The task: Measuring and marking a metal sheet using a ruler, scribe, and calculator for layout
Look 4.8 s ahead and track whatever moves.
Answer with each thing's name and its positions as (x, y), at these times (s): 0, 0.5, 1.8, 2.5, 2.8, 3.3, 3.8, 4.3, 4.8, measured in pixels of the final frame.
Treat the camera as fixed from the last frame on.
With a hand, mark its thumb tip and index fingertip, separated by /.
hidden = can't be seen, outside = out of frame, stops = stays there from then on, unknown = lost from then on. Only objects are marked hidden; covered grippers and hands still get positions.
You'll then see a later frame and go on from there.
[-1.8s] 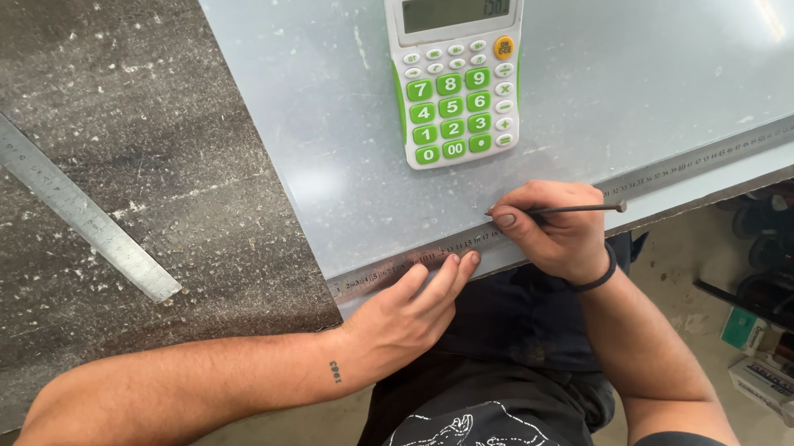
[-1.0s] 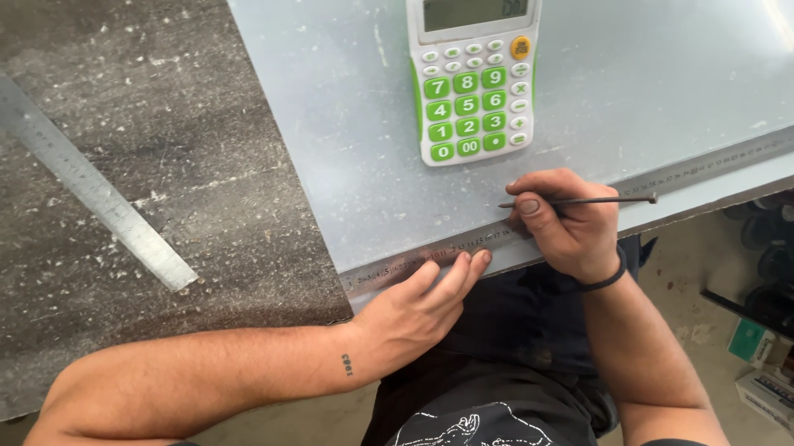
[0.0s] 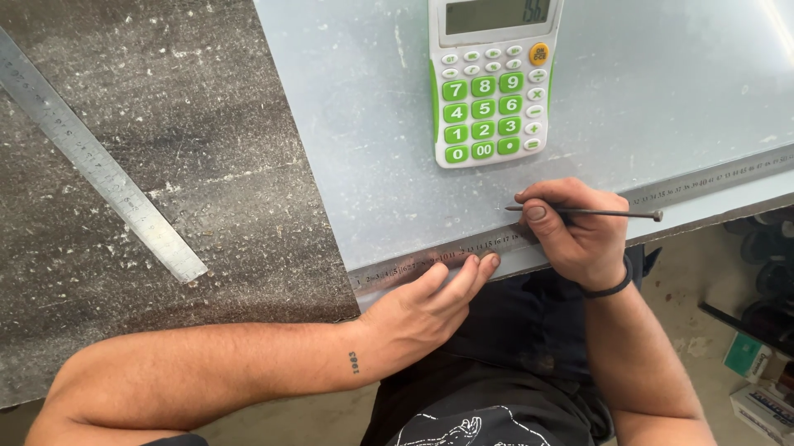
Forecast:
long steel nail scribe: (584, 212) (585, 212) (582, 214) (573, 219) (567, 206) (559, 211) (553, 216) (556, 219) (559, 223)
right hand: (531, 200)/(523, 197) (533, 200)/(524, 197) (537, 215)/(519, 213) (511, 217)/(518, 207) (510, 221)/(525, 219) (500, 218)/(527, 224) stops

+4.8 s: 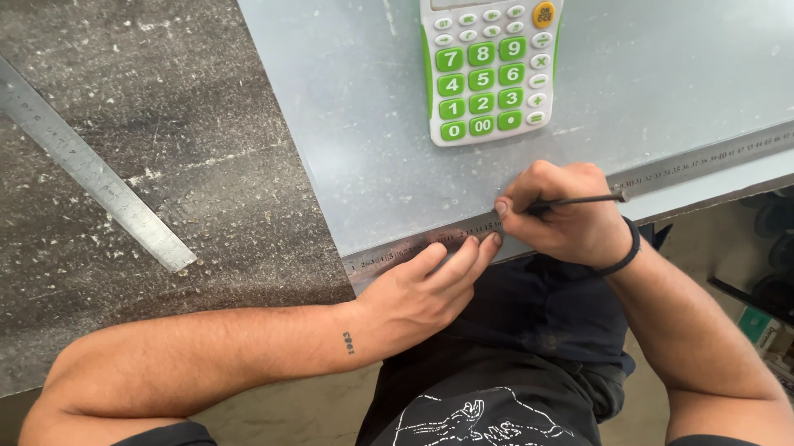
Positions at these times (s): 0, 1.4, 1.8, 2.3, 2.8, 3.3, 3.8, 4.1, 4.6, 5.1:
long steel nail scribe: (563, 202) (593, 169) (612, 179) (586, 214) (592, 199) (609, 157) (578, 163) (571, 161) stops
left hand: (464, 289)/(469, 268) (485, 284)/(485, 271) (519, 288)/(511, 284) (518, 290)/(525, 264) (522, 294)/(528, 265) (518, 297)/(531, 267) (510, 271)/(528, 242) stops
right hand: (500, 204)/(523, 208) (516, 196)/(533, 196) (547, 191)/(576, 183) (566, 200)/(546, 179) (563, 201)/(555, 170) (540, 175)/(544, 169) (518, 184)/(539, 183) stops

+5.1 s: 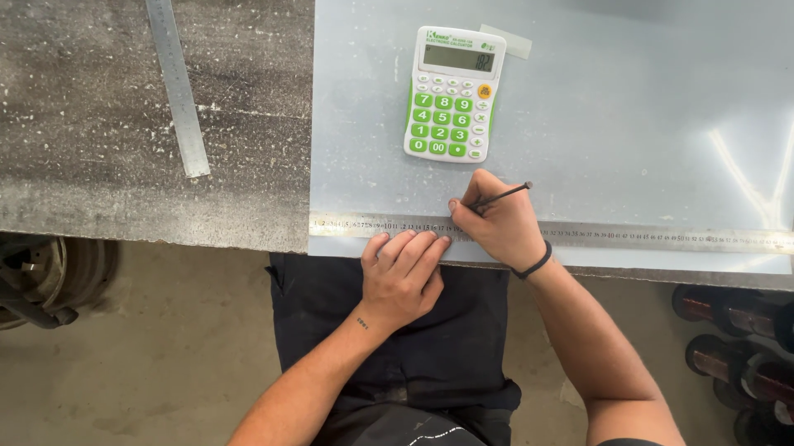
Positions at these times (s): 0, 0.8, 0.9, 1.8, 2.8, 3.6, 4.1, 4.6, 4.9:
long steel nail scribe: (494, 199) (495, 200) (495, 200) (493, 201) (495, 196) (498, 199) (512, 200) (486, 206) (480, 207)
right hand: (455, 202)/(467, 208) (454, 199)/(469, 206) (453, 200)/(468, 207) (453, 200)/(468, 208) (454, 198)/(467, 205) (455, 196)/(468, 204) (466, 190)/(471, 192) (459, 199)/(470, 178) (465, 198)/(465, 186)

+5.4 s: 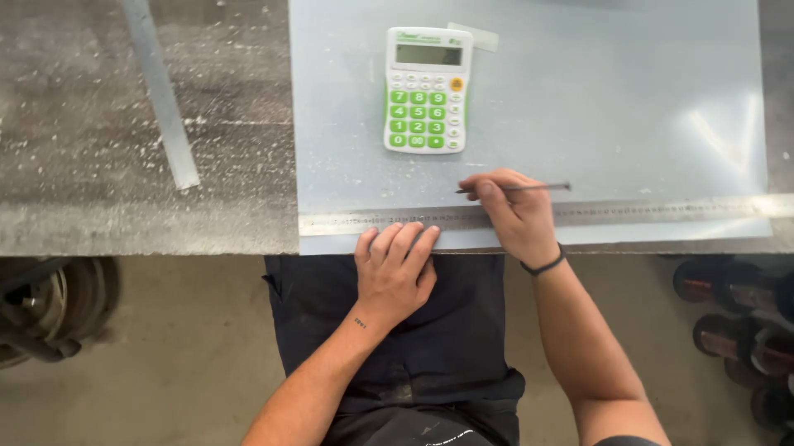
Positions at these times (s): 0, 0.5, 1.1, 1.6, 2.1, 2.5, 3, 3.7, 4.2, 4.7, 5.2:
long steel nail scribe: (514, 188) (497, 174) (491, 178) stops
right hand: (480, 181)/(462, 183) (460, 195)/(472, 189) stops

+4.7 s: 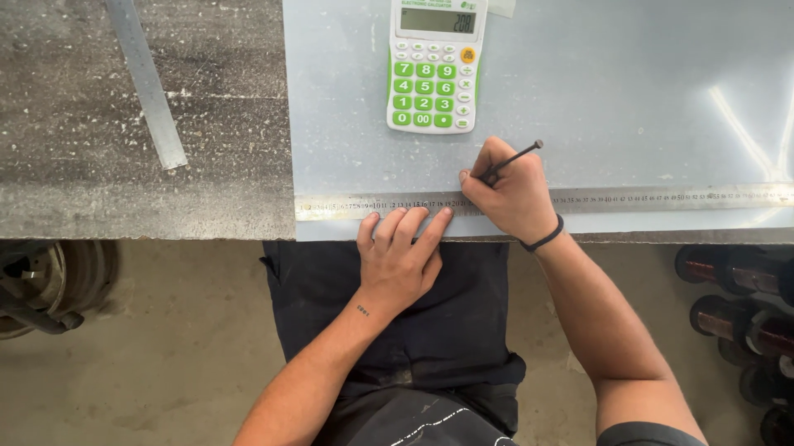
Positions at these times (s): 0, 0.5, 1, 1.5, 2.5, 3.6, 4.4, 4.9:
long steel nail scribe: (505, 164) (504, 164) (503, 164) (504, 163) (485, 168) (478, 172) (482, 176) (642, 201)
left hand: (431, 241)/(448, 211) (430, 241)/(447, 210) (431, 242)/(448, 212) (431, 242)/(448, 212) (433, 245)/(450, 215) (433, 246)/(448, 215) (330, 247)/(323, 209) (314, 255)/(314, 229)
right hand: (463, 173)/(478, 179) (463, 174)/(478, 179) (462, 173)/(477, 179) (465, 172)/(479, 178) (462, 157)/(461, 147) (457, 165)/(461, 157) (458, 170)/(463, 165) (599, 197)/(612, 188)

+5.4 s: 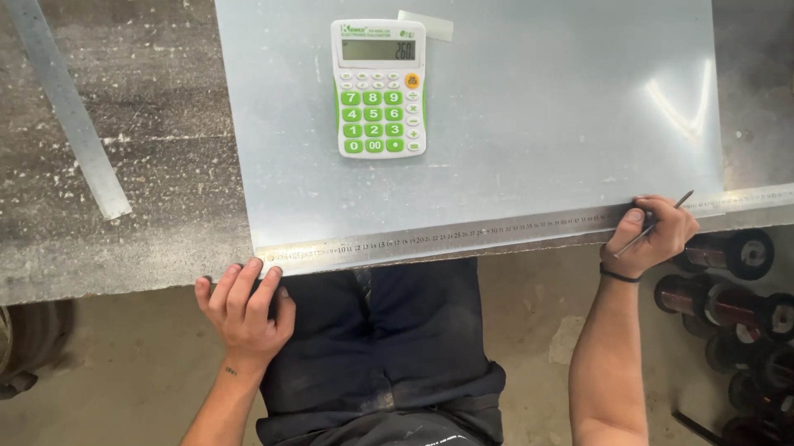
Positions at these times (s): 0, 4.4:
long steel ruler: (620, 217) (590, 225)
left hand: (277, 285)/(278, 273) (258, 181)/(249, 170)

